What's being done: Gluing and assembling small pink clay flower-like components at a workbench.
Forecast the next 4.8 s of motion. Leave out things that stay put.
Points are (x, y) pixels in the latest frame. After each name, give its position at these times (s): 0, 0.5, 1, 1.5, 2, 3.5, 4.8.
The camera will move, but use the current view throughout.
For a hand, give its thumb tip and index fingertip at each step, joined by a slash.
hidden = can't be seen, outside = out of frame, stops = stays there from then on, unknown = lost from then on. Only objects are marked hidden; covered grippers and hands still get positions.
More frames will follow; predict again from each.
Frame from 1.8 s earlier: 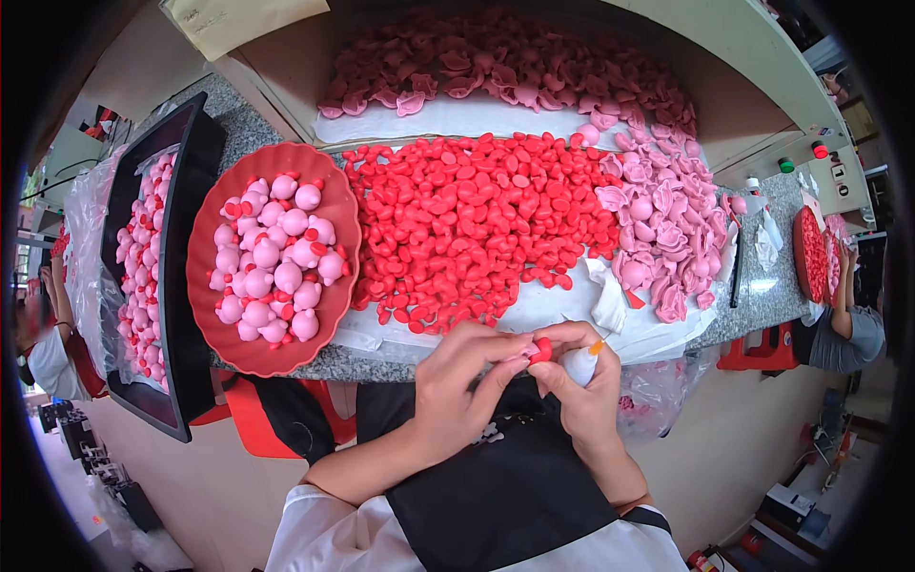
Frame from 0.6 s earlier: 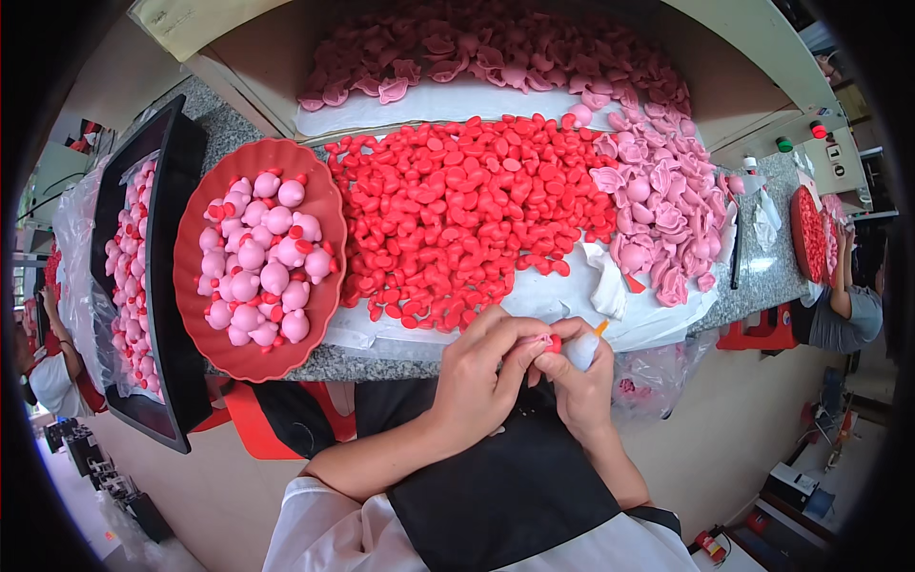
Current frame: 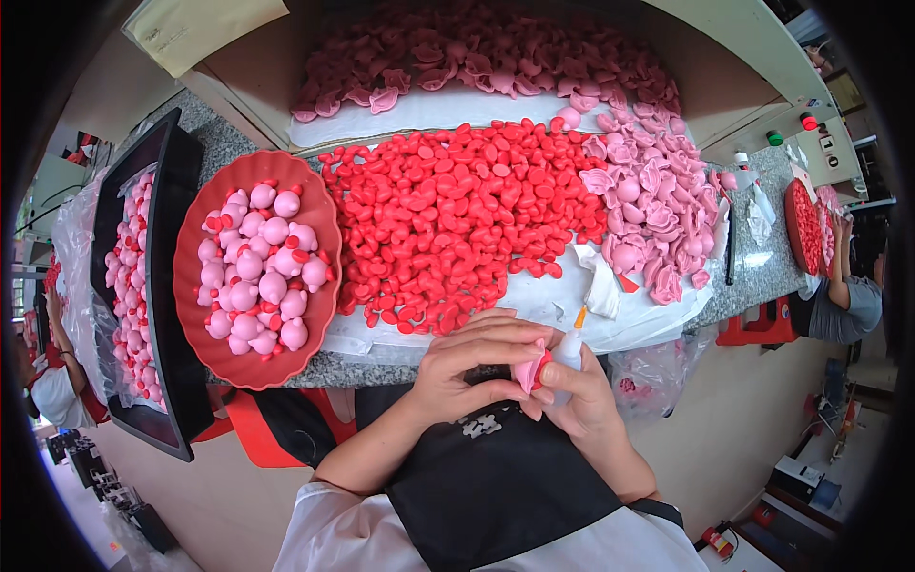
white glue bottle with orange nozzle: (566, 360) (623, 360) (600, 431) (570, 426) (567, 424) (554, 433) (582, 412)
pink half shell with red feet: (530, 370) (491, 351) (515, 361) (505, 361) hidden (513, 361) (527, 351)
left hand: (523, 400)/(529, 350) (455, 351)/(499, 317) (483, 362)/(527, 334) (478, 360)/(521, 336) unknown
right hand: (542, 370)/(529, 345) (614, 378)/(625, 328) (553, 468)/(630, 420) (529, 464)/(595, 422) (522, 460)/(588, 422) (511, 461)/(572, 439) (539, 437)/(598, 415)

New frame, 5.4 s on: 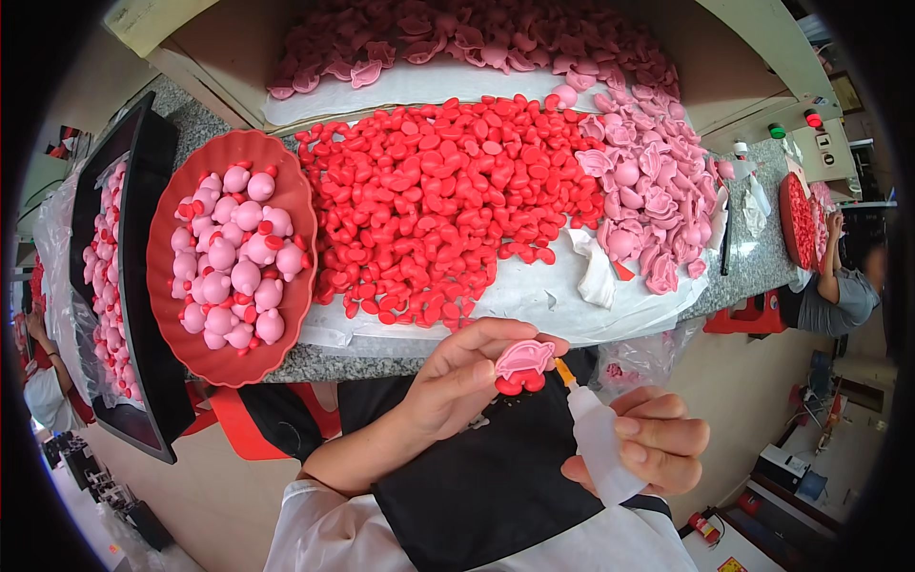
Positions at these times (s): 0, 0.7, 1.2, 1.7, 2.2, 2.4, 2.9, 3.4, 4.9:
white glue bottle with orange nozzle: (602, 445) (594, 440) (581, 437) (586, 450) (613, 456) (628, 451) (628, 447) (618, 470) (578, 471)
pink half shell with red feet: (523, 363) (510, 357) (506, 353) (508, 353) (522, 358) (520, 357) (519, 359) (519, 360) (510, 372)
left hand: (489, 370)/(528, 330) (473, 364)/(520, 324) (472, 365)/(512, 318) (474, 364)/(512, 315) (483, 370)/(524, 316) (480, 367)/(523, 312) unknown
right hand: (542, 465)/(628, 452) (538, 460)/(615, 449) (529, 456)/(601, 446) (528, 470)/(612, 457) (554, 480)/(638, 460) (564, 477)/(658, 449) (568, 475)/(660, 445) (569, 506)/(654, 468) (529, 496)/(603, 476)

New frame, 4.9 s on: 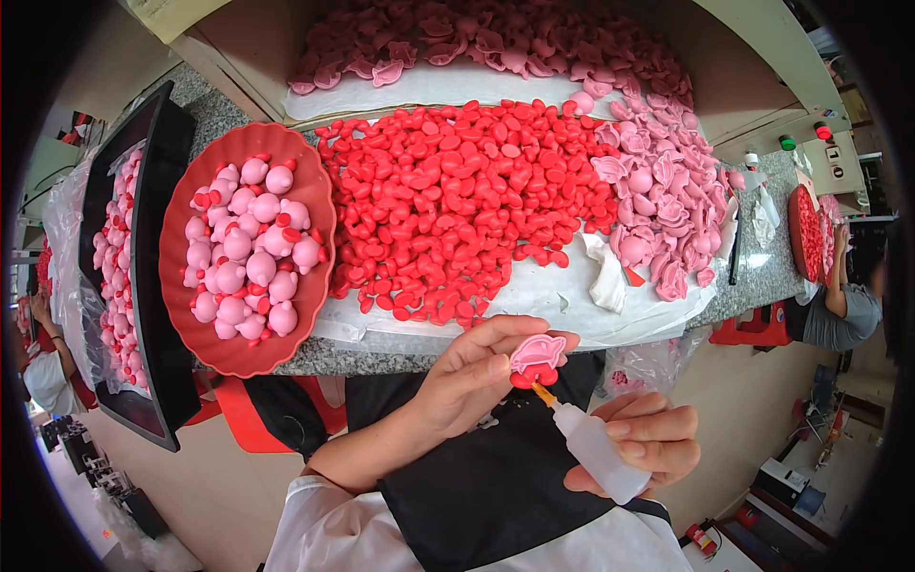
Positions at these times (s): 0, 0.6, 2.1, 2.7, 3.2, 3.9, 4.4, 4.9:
white glue bottle with orange nozzle: (599, 452) hidden (774, 301) (650, 347) (610, 387) (582, 378) (591, 376) (590, 355)
pink half shell with red feet: (535, 357) (527, 360) (717, 315) (585, 352) (514, 360) (508, 374) (529, 388) (535, 369)
plain pink half shell: hidden hidden (768, 279) (610, 323) (553, 371) (523, 365) (541, 381) (545, 359)
left hand: (500, 364)/(544, 327) (491, 365)/(536, 328) (709, 320)/(714, 279) (546, 356)/(583, 307) (478, 364)/(526, 321) (486, 372)/(520, 320) (513, 387)/(531, 315) (505, 369)/(530, 317)

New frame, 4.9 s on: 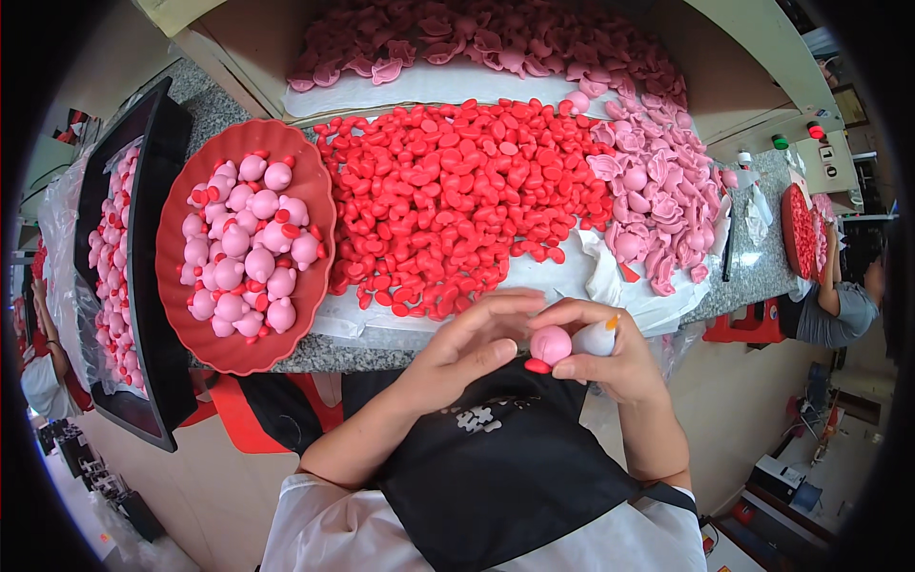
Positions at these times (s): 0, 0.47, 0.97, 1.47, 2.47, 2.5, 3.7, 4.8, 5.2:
white glue bottle with orange nozzle: (595, 339) (584, 344) (585, 339) (607, 381) (616, 388) (617, 389) (562, 362) (663, 373) (665, 349)
pink half shell with red feet: (542, 353) (543, 368) (548, 366) (557, 355) (563, 373) (565, 373) (509, 363) (593, 372) (594, 363)
plain pink half shell: (552, 343) (547, 353) (551, 353) (568, 359) (571, 379) (573, 378) (524, 358) (597, 375) (589, 349)
left hand: (514, 353)/(536, 303) (532, 378)/(560, 331) (540, 381)/(561, 342) (566, 385)/(572, 338) (543, 383)/(547, 367) (544, 382)/(547, 367) (522, 378)/(506, 347) (597, 395)/(604, 349) (592, 371)/(595, 328)
right hand: (553, 377)/(544, 328) (564, 373)/(532, 340) (568, 373)/(534, 345) (554, 376)/(579, 336) (544, 411)/(575, 354) (545, 412)/(576, 355) (536, 387)/(528, 332) (599, 395)/(619, 368) (621, 355)/(623, 319)

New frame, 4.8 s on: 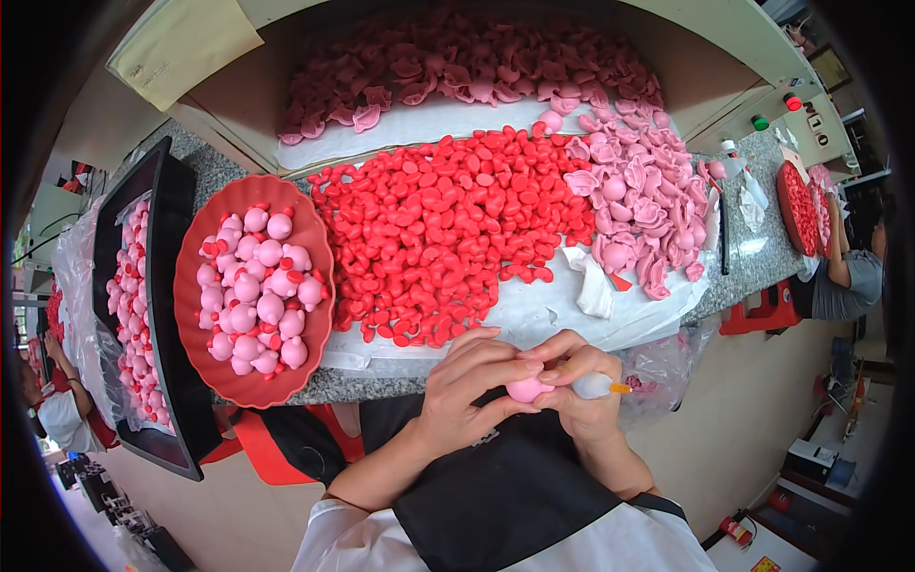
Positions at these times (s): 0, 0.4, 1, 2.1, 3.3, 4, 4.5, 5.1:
white glue bottle with orange nozzle: (593, 385) (596, 363) (627, 318) (586, 367) (633, 348) (556, 397) (640, 345) (643, 343)
pink half shell with red feet: (525, 386) (524, 379) (525, 366) (530, 389) (511, 361) (516, 358) (494, 351) (514, 368)
plain pink half shell: (529, 389) (518, 367) (520, 356) (524, 380) (501, 354) (503, 357) (504, 359) (526, 371)
crumpled white tissue: (592, 283) (592, 283) (597, 280) (542, 347) (595, 314) (513, 367) (608, 318) (607, 300)
left hand: (535, 406)/(531, 367) (516, 386)/(528, 349) (509, 369)/(524, 339) (527, 391)/(527, 372) (500, 366)/(514, 336) (483, 369)/(505, 347) (483, 368)/(498, 324) (524, 397)/(515, 351)
right hand: (532, 406)/(549, 382) (552, 371)/(553, 339) (604, 307)/(616, 294) (544, 396)/(565, 376) (593, 339)/(603, 315) (515, 389)/(512, 369) (609, 336)/(613, 323) (601, 331)/(622, 312)

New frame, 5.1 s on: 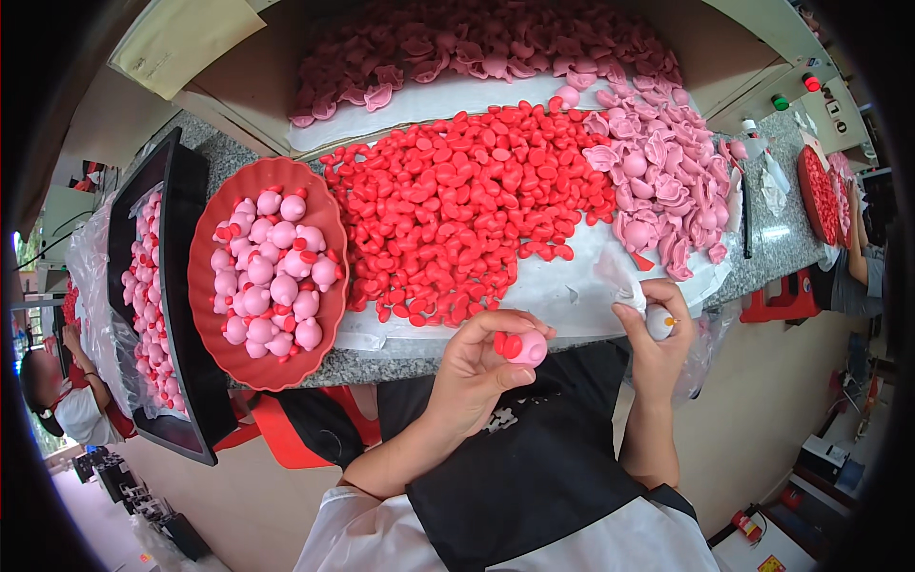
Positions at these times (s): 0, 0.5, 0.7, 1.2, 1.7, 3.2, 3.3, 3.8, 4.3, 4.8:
white glue bottle with orange nozzle: (659, 322) (575, 373) (566, 379) (523, 385) (509, 390) (588, 319) (586, 319) (588, 323) (609, 324) (628, 321)
pink half shell with red feet: (519, 346) (514, 356) (510, 358) (472, 371) (459, 370) (536, 335) (533, 336) (533, 338) (555, 339) (574, 334)
plain pink half shell: (532, 349) (527, 358) (518, 361) (483, 368) (469, 366) (538, 347) (536, 348) (536, 350) (558, 350) (576, 345)
crumpled white tissue: (623, 280) (585, 255) stops
left hand: (529, 377)/(520, 327) (517, 379)/(509, 336) (512, 379)/(506, 354) (481, 385)/(472, 371) (469, 385)/(462, 369) (531, 355)/(541, 304) (527, 352)/(536, 305) (528, 359)/(539, 310) (549, 360)/(558, 311) (567, 354)/(575, 307)
right hand: (614, 308)/(637, 288) (514, 376)/(528, 336) (510, 378)/(521, 343) (476, 388)/(484, 358) (465, 386)/(474, 357) (553, 341)/(554, 315) (550, 341)/(552, 323) (549, 349)/(555, 320) (569, 351)/(574, 321) (591, 340)/(594, 322)

